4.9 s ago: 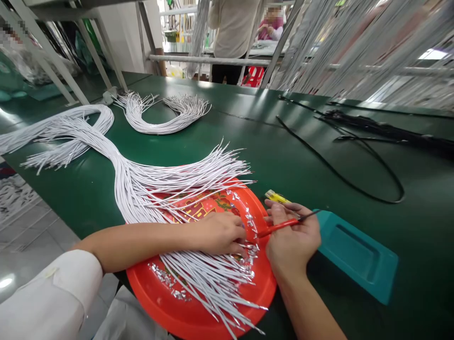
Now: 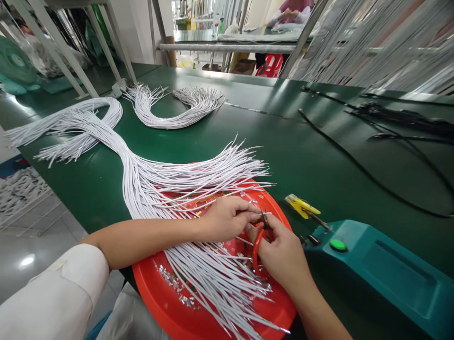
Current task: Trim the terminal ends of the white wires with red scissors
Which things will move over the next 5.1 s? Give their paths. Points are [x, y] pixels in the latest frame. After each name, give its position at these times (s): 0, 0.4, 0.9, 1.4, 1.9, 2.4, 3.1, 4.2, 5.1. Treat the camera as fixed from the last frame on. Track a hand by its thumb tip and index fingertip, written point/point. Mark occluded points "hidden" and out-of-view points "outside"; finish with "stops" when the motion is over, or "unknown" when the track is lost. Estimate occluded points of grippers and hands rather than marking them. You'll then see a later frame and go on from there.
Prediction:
red scissors: [259, 240] [261, 238] [284, 234] [280, 234] [272, 236] [295, 234] [293, 232] [320, 236] [321, 236]
white wire: [261, 213] [261, 214] [258, 209] [252, 223] [259, 223] [267, 227] [258, 207] hidden hidden
left hand: [256, 216]/[263, 220] [254, 216]/[259, 223] [252, 211]/[258, 212] [246, 221]/[253, 226] [246, 228]/[251, 229] [259, 224]/[263, 228] [252, 206]/[256, 207] unknown
right hand: [248, 225]/[248, 225] [246, 227]/[248, 228] [261, 217]/[268, 216] [265, 235]/[256, 225] [261, 227]/[266, 229] [264, 226]/[279, 224] [266, 213]/[279, 214] [300, 209]/[314, 216] [301, 209]/[314, 215]

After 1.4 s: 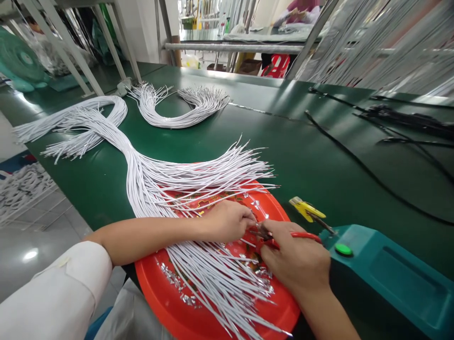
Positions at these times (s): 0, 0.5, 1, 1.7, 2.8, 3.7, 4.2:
red scissors: [284, 237] [276, 238] [300, 237] [297, 235] [326, 240] [327, 240] [331, 239]
white wire: [255, 225] [262, 225] [271, 229] [263, 209] hidden hidden hidden
left hand: [249, 222]/[256, 228] [249, 229]/[254, 231] [263, 226]/[267, 230] [256, 208]/[260, 209] unknown
right hand: [268, 237]/[260, 226] [264, 229]/[270, 231] [268, 228]/[283, 226] [270, 215]/[284, 216] [306, 212]/[320, 220] stops

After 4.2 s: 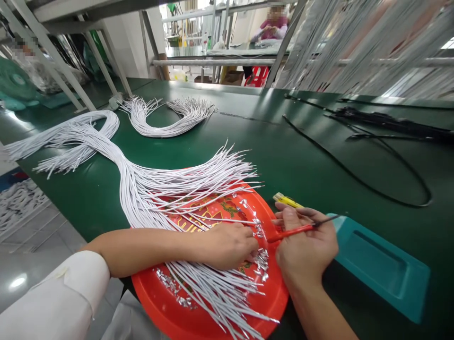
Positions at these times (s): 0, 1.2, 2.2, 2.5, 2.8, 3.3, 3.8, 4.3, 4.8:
red scissors: [306, 228] [282, 230] [276, 232] [275, 231] [273, 231] [254, 233] [251, 234] [251, 234] [277, 233]
white wire: [255, 239] [251, 213] [251, 214] [251, 214] [250, 212] [251, 208] [252, 212] stops
left hand: [256, 261]/[251, 256] [245, 215]/[247, 219] [247, 217]/[249, 221] [246, 216]/[249, 219] [246, 214]/[248, 215] [249, 211]/[249, 212] [249, 216]/[249, 214] stops
right hand: [285, 205]/[297, 212] [264, 210]/[275, 212] [256, 213]/[268, 214] [254, 213]/[268, 217] [255, 214]/[267, 216] [237, 224]/[239, 218] [241, 224]/[238, 219] [238, 224]/[237, 219] [258, 215]/[268, 215]

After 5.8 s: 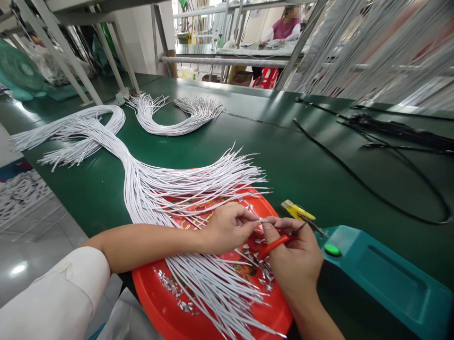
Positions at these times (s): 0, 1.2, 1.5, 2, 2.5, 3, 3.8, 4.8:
red scissors: [282, 240] [283, 239] [290, 238] [275, 242] [279, 240] [262, 240] [259, 241] [280, 241]
left hand: [254, 224]/[255, 223] [258, 223]/[259, 224] [258, 223]/[257, 223] [256, 223]/[258, 224] [257, 222]/[259, 225] [256, 216]/[258, 214] [258, 223]/[259, 222] [256, 223]/[257, 223]
right hand: [264, 223]/[276, 225] [262, 221]/[277, 222] [266, 220]/[280, 221] [262, 227]/[272, 226] [263, 222]/[277, 224] [248, 228]/[250, 225] [247, 230]/[245, 223] [263, 223]/[273, 223]

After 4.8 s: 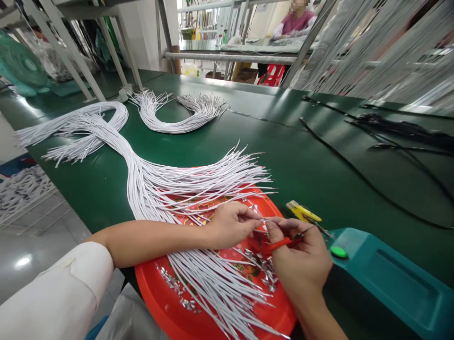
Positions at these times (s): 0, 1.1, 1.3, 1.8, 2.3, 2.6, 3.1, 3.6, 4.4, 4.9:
red scissors: [284, 242] [279, 244] [287, 241] [288, 241] [287, 239] [293, 239] [293, 239] [296, 237] [331, 247] [332, 246]
white wire: [264, 219] [265, 222] [266, 226] [264, 221] [264, 222] [263, 221] [262, 220] [257, 205] hidden hidden
left hand: [260, 223]/[261, 223] [261, 224]/[263, 227] [263, 226]/[265, 230] [260, 221]/[262, 228] [262, 224]/[262, 229] [257, 221]/[263, 223] [257, 218]/[262, 222] [256, 206]/[257, 207] [263, 251]/[262, 244] [262, 262]/[259, 257]
right hand: [268, 223]/[277, 223] [271, 228]/[276, 224] [272, 223]/[280, 223] [269, 221]/[279, 219] [271, 219]/[280, 216] [271, 217]/[281, 216] [270, 219]/[281, 217] [275, 215]/[287, 217] [317, 217]/[320, 222] [314, 217]/[321, 223]

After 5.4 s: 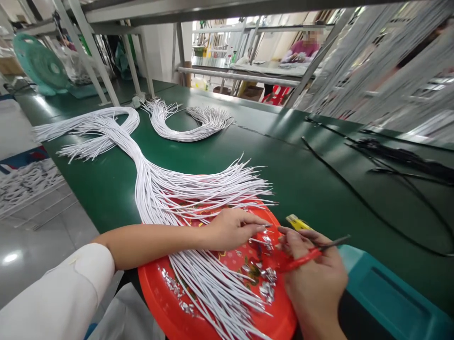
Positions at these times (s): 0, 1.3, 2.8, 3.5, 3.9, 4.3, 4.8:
red scissors: [312, 254] [288, 254] [265, 250] [265, 251] [291, 252] [284, 252] [278, 249]
white wire: [267, 226] [264, 232] [267, 225] [267, 230] [264, 224] [257, 231] [264, 234]
left hand: [265, 228]/[271, 230] [260, 237]/[260, 242] [264, 228]/[268, 230] [264, 232]/[267, 236] [259, 223]/[263, 228] [253, 229]/[256, 236] [258, 240]/[254, 240]
right hand: [289, 230]/[300, 233] [269, 231]/[280, 233] [250, 236]/[255, 238] [251, 237]/[252, 237] [272, 231]/[282, 230] [268, 245]/[261, 233] [264, 237]/[272, 242]

